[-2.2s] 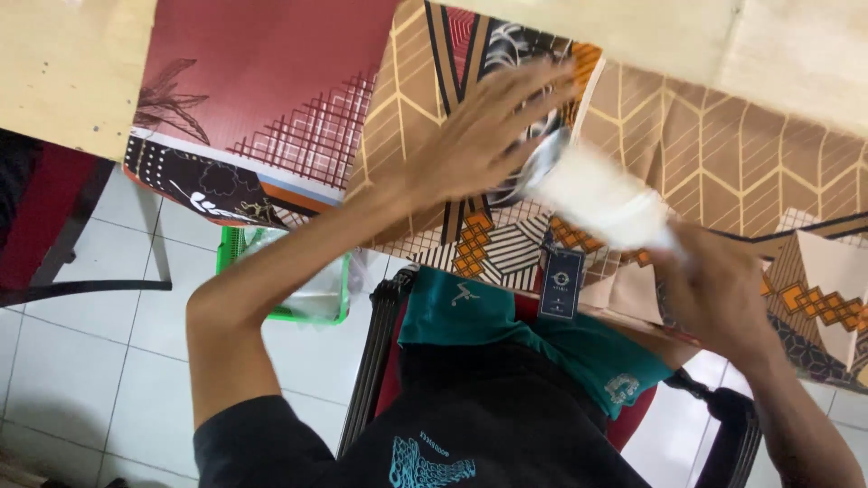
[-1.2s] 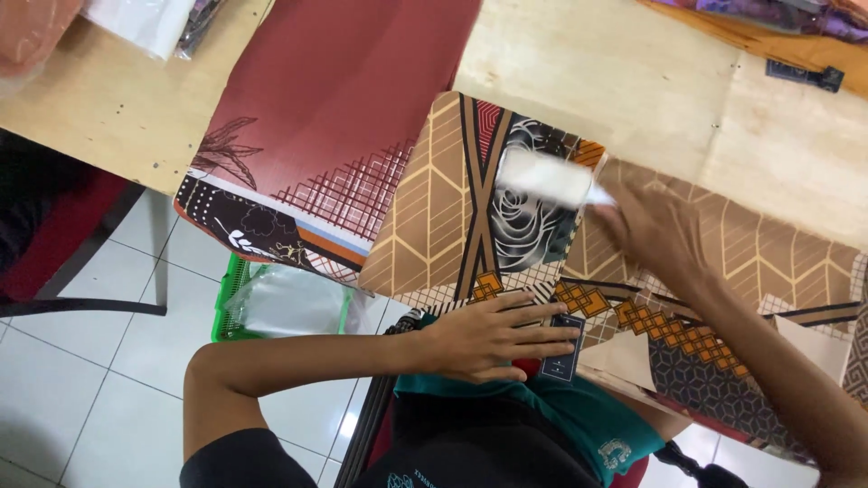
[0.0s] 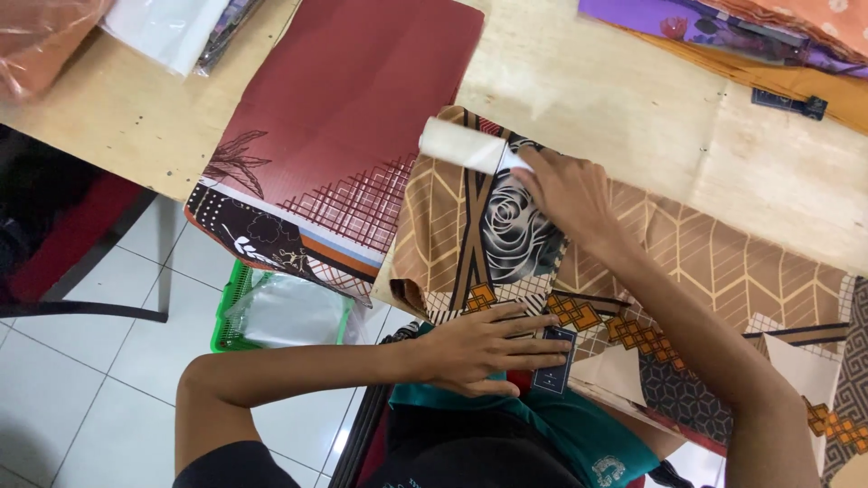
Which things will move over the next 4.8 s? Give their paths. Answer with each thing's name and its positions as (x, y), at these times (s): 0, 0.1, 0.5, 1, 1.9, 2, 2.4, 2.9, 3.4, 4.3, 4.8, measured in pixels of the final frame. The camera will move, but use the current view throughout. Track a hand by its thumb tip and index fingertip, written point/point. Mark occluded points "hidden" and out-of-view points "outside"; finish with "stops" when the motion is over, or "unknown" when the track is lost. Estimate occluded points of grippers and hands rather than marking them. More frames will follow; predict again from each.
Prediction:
white lint roller: (475, 149) (484, 129) (427, 67) (411, 55) (423, 27) (425, 32) (438, 163) (453, 125) (426, 218) (531, 277) (582, 161)
left hand: (518, 396)/(564, 361) (519, 402)/(565, 358) (429, 244)/(404, 191) (393, 243)/(381, 244) (390, 248)/(378, 264) (387, 249)/(375, 243) (383, 261)/(380, 246) (383, 261)/(383, 245) (471, 142)/(502, 125) (515, 393)/(544, 340) (509, 383)/(548, 342)
right hand: (515, 174)/(520, 161) (528, 156)/(526, 147) (445, 106)/(472, 118) (438, 109)/(464, 112) (443, 87)/(455, 94) (447, 81)/(459, 84) (482, 184)/(493, 176) (494, 155)/(503, 139) (467, 235)/(488, 259) (578, 322)/(575, 298) (632, 202)/(630, 176)

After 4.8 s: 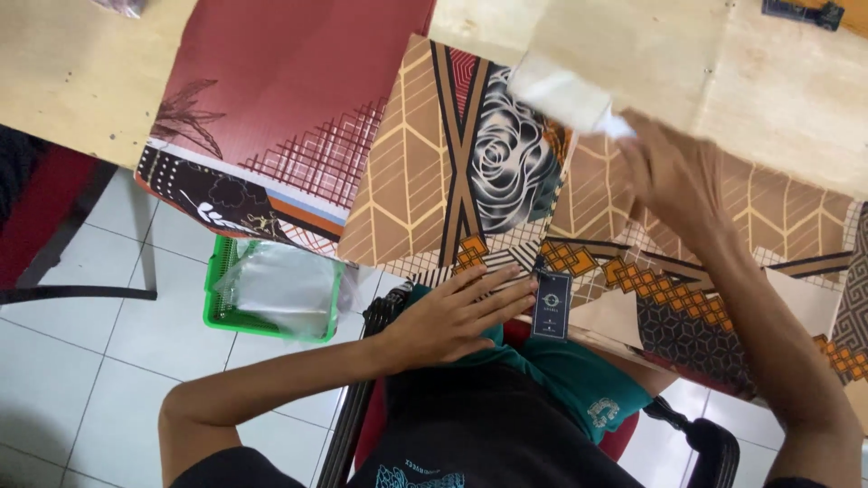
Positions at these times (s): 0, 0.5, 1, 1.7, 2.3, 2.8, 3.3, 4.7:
white lint roller: (571, 99) (577, 60) (641, 43) (451, 316) (472, 315) (508, 290) (504, 308) (685, 14)
left hand: (500, 343)/(538, 299) (497, 343)/(538, 299) (495, 358)/(533, 299) (533, 165)/(562, 127) (534, 165)/(562, 128) (533, 167)/(562, 128) (534, 164)/(560, 128) (384, 268)/(341, 248)
right hand: (625, 143)/(623, 113) (611, 116)/(617, 96) (670, 102)/(669, 86) (535, 331)/(507, 314) (535, 342)/(532, 317) (573, 332)/(562, 301) (559, 360)/(555, 324) (569, 68)/(567, 47)

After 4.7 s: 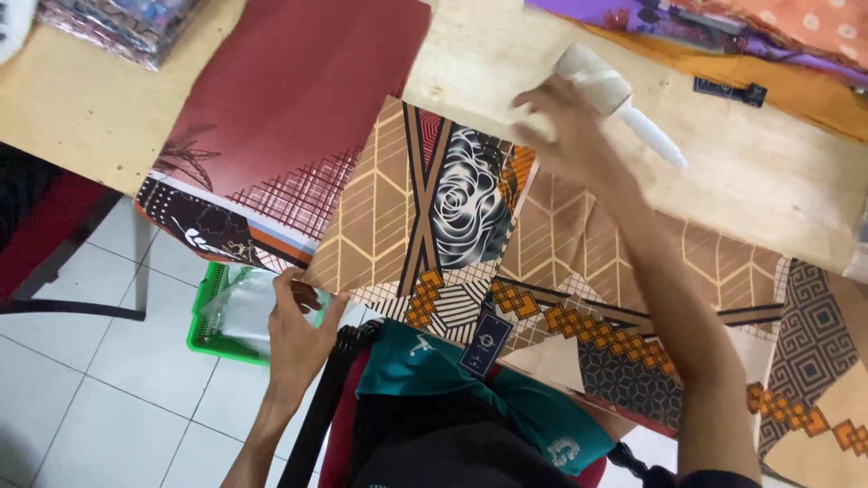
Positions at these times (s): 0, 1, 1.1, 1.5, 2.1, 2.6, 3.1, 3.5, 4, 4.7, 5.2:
white lint roller: (608, 92) (601, 89) (606, 89) (555, 264) (555, 264) (593, 176) (600, 174) (556, 266) (583, 312) (610, 370) (596, 382)
left hand: (344, 297)/(307, 276) (511, 208)/(514, 164) (528, 190)/(536, 147) (496, 176)/(526, 138) (523, 365)/(527, 309) (518, 361)/(533, 308) (516, 339)/(531, 280) (547, 212)/(573, 178) (555, 225)/(578, 179) (602, 258)/(634, 213) (585, 297)/(618, 261)
right hand: (515, 130)/(514, 112) (622, 129)/(633, 117) (623, 129)/(634, 123) (595, 295)/(598, 274) (593, 289)/(590, 273) (620, 212)/(627, 195) (634, 205)/(630, 192) (594, 306)/(596, 282) (633, 347)/(625, 331) (618, 446)/(617, 418) (581, 446)/(598, 446)

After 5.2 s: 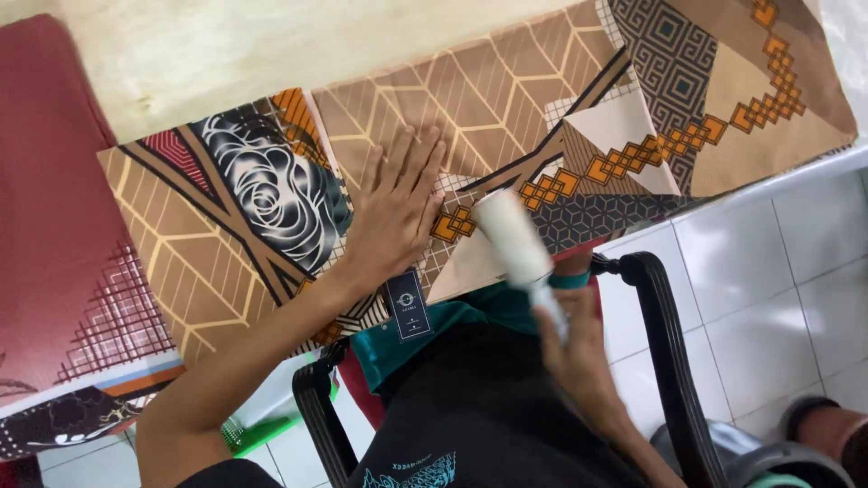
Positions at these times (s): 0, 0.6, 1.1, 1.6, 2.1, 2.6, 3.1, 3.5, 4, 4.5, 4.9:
white lint roller: (518, 249) (577, 256) (580, 242) (518, 134) (488, 86) (507, 60) (452, 140) (450, 146) (457, 158) (479, 295) (467, 249)
left hand: (443, 194)/(443, 139) (456, 203)/(458, 149) (455, 206)/(458, 148) (390, 123)/(368, 66) (412, 136)/(362, 70) (411, 135)/(364, 69) (400, 130)/(372, 73) (395, 126)/(373, 73) (398, 105)/(429, 66) (409, 130)/(434, 90) (412, 130)/(434, 87)
right hand: (540, 313)/(555, 300) (583, 321)/(599, 310) (583, 303)/(602, 291) (547, 205)/(561, 182) (508, 149)/(517, 129) (526, 126)/(527, 102) (486, 198)/(493, 180) (497, 189)/(498, 165) (510, 174)/(502, 149) (537, 287)/(513, 268) (521, 263)/(503, 234)

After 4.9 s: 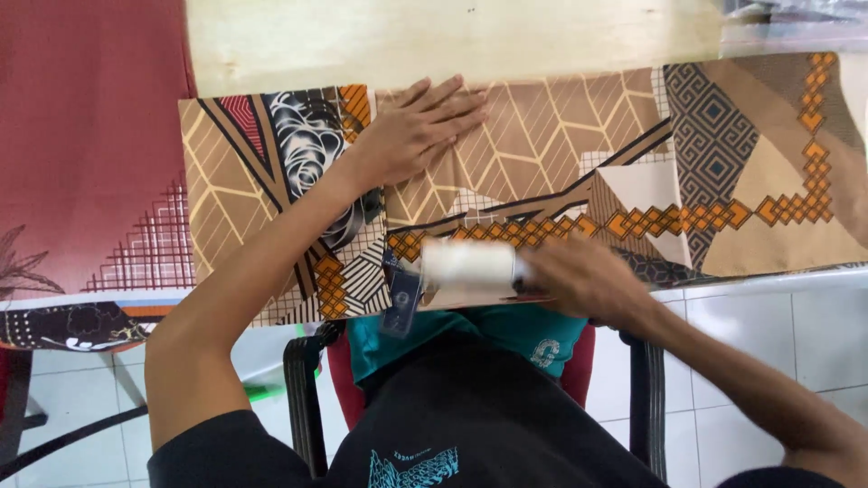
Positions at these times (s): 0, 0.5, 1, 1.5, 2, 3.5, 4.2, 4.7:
white lint roller: (480, 264) (495, 206) (502, 193) (504, 290) (492, 262) (574, 210) (577, 91) (637, 119)
left hand: (457, 144)/(488, 110) (455, 139)/(487, 115) (455, 139)/(487, 116) (467, 151)/(490, 105) (472, 295)/(453, 207) (466, 270)/(450, 193) (469, 166)/(453, 94) (468, 164)/(455, 94)
right hand: (528, 290)/(517, 259) (536, 225)/(544, 217) (543, 209)/(550, 201) (538, 336)/(530, 310) (500, 322)/(513, 315) (563, 269)/(581, 258) (582, 142)/(593, 136) (629, 175)/(644, 168)

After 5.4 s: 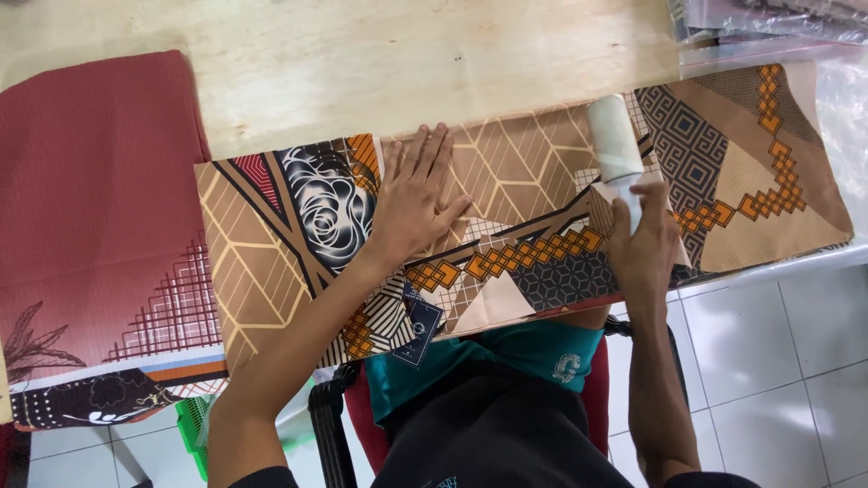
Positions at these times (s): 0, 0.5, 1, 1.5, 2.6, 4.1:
white lint roller: (617, 148) (588, 187) (533, 283) (557, 284) (646, 290) (649, 276)
left hand: (474, 198)/(453, 137) (472, 195)/(462, 137) (483, 221)/(486, 169) (492, 300)/(504, 188) (490, 301)/(502, 188) (493, 279)/(492, 176)
right hand: (619, 200)/(629, 193) (592, 253)/(606, 235) (554, 347)/(551, 336) (563, 350)/(551, 339) (627, 354)/(613, 346) (633, 343)/(623, 329)

